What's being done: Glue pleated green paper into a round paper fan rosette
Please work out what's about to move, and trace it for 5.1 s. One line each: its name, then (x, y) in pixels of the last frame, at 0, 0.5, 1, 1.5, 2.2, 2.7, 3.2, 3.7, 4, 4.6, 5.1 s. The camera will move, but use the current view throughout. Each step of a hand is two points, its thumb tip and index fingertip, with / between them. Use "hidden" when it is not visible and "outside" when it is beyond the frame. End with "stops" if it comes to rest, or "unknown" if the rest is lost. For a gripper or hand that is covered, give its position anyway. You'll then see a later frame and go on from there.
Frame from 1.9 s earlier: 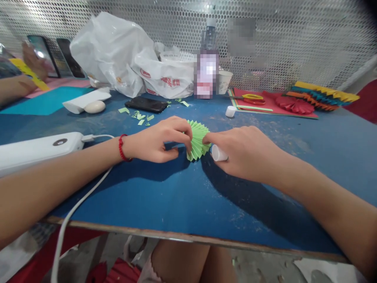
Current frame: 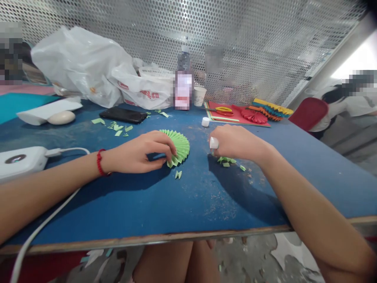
white and green glue stick: (214, 143) (210, 143) (219, 152) (205, 154) (201, 148) (210, 138) (200, 149) (197, 151) (195, 152) (197, 148) (196, 149)
left hand: (165, 158)/(169, 165) (161, 161)/(169, 166) (161, 159)/(169, 165) (164, 159)/(170, 165) (164, 154)/(169, 160) (174, 177)/(191, 175) (173, 176)/(186, 178) (173, 175)/(185, 178) (173, 176)/(181, 179) (173, 176)/(186, 179) (172, 176)/(183, 180)
right hand: (220, 148)/(217, 148) (209, 149)/(204, 148) (228, 157)/(214, 157) (213, 155)/(199, 155) (192, 155)/(190, 152) (186, 118)/(203, 133) (174, 137)/(194, 148) (178, 144)/(192, 153) (173, 145)/(190, 153) (174, 143)/(192, 151) (171, 143)/(191, 152)

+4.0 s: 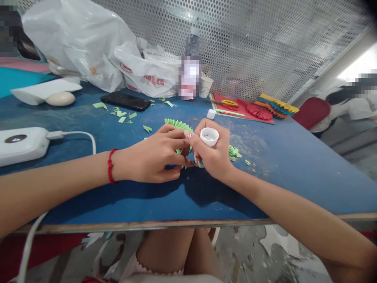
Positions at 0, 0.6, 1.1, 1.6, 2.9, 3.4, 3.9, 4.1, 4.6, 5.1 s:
white and green glue stick: (207, 142) (209, 138) (208, 139) (208, 140) (240, 149) (240, 140) (240, 134) (233, 138) (212, 144) (207, 144)
left hand: (180, 166)/(187, 169) (180, 166)/(193, 170) (180, 165)/(190, 170) (180, 166)/(190, 171) (194, 165)/(199, 171) (194, 167)/(197, 173) (197, 164)/(192, 168) (194, 163)/(184, 168) (190, 174)/(179, 172) (187, 181)/(189, 176)
right hand: (184, 134)/(200, 143) (186, 131)/(202, 141) (183, 131)/(202, 142) (182, 133)/(201, 142) (215, 143)/(240, 162) unknown

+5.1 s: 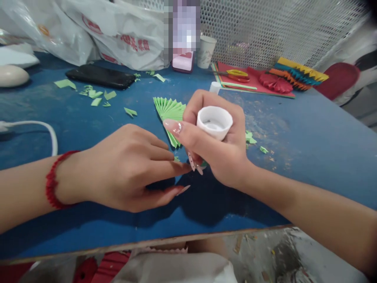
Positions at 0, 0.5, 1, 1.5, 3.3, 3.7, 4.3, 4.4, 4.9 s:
white and green glue stick: (211, 132) (205, 132) (198, 130) hidden (259, 106) (289, 89) (229, 110) stops
small green paper scrap: (197, 165) (197, 165) (197, 165) (197, 165) (198, 165) (191, 144) (176, 100) (176, 101) (178, 103)
right hand: (157, 126)/(190, 138) (150, 130)/(195, 139) (155, 129)/(197, 137) unknown

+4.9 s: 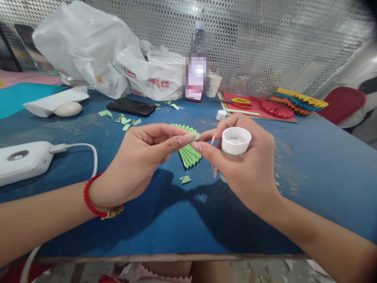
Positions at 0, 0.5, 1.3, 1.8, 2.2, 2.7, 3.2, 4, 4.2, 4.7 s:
white and green glue stick: (234, 146) (243, 144) (252, 138) (223, 144) (215, 151) (211, 155) (212, 150) (213, 148) (213, 148) (216, 146)
small green paper scrap: (196, 138) (193, 134) (196, 130) (197, 156) hidden hidden hidden hidden hidden hidden
left hand: (197, 141)/(192, 138) (193, 137)/(187, 135) (192, 134)/(187, 133) (183, 143)/(188, 142) (181, 158)/(186, 163) (180, 157)/(188, 161) (183, 157)/(192, 159) (183, 157)/(192, 154) (186, 157)/(192, 153) (189, 153)/(191, 154)
right hand: (196, 144)/(219, 144) (204, 137)/(229, 141) (211, 129)/(230, 133) (206, 151)/(209, 149) (203, 158)/(202, 156) (202, 159)/(201, 157) (204, 157)/(202, 154) (205, 155)/(202, 147) stops

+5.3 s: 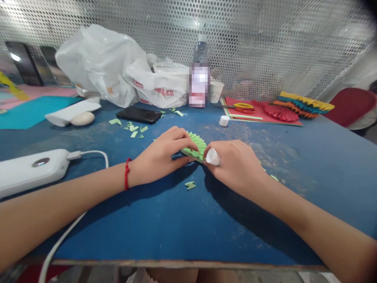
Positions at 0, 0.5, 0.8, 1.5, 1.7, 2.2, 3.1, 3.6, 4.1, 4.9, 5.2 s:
white and green glue stick: (213, 157) (210, 158) (215, 156) (220, 158) (218, 160) (215, 177) (214, 169) (215, 168) (215, 169) (209, 193) (209, 189)
left hand: (194, 158)/(197, 153) (193, 155)/(193, 158) (194, 159)/(199, 155) (194, 170)/(204, 167) (193, 169)/(202, 167) (190, 168)/(197, 164) (188, 160)/(185, 162) (188, 160)/(193, 158) (189, 163)/(191, 158) (190, 162)/(194, 160) (190, 162)/(194, 159)
right hand: (210, 159)/(209, 162) (211, 161)/(208, 164) (216, 159)/(206, 156) (221, 160)/(209, 155) (222, 162)/(209, 157) (219, 173)/(203, 169) (219, 169)/(207, 165) (220, 167)/(209, 164) (221, 168)/(211, 166) (208, 187)/(193, 184) (212, 181)/(199, 184)

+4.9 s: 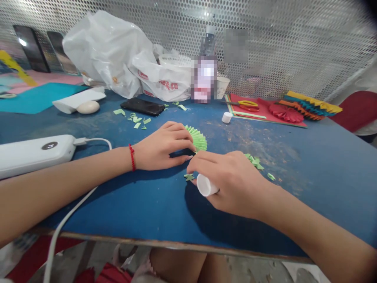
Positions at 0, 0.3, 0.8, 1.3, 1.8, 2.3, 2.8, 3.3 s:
pleated green paper fan: (196, 139) (197, 139) (186, 137) stops
white and green glue stick: (207, 185) (207, 181) (235, 142) (234, 145) (230, 152) (229, 156) (235, 156) (250, 148)
small zigzag green paper scrap: (189, 177) (193, 178) (193, 177) (203, 168) (201, 173) (199, 178) (198, 183) (198, 168)
left hand: (190, 155)/(194, 153) (190, 155)/(195, 152) (189, 172)/(204, 174) (199, 166)/(201, 170) (200, 169)/(196, 171) (200, 189)/(203, 185) (195, 187)/(196, 183) (191, 187)/(191, 188)
right hand: (206, 179)/(192, 176) (210, 174)/(197, 176) (232, 145)/(225, 142) (228, 142)/(221, 139) (222, 148)/(216, 144) (221, 151)/(213, 149) (215, 150)/(214, 149) (214, 142)/(222, 145)

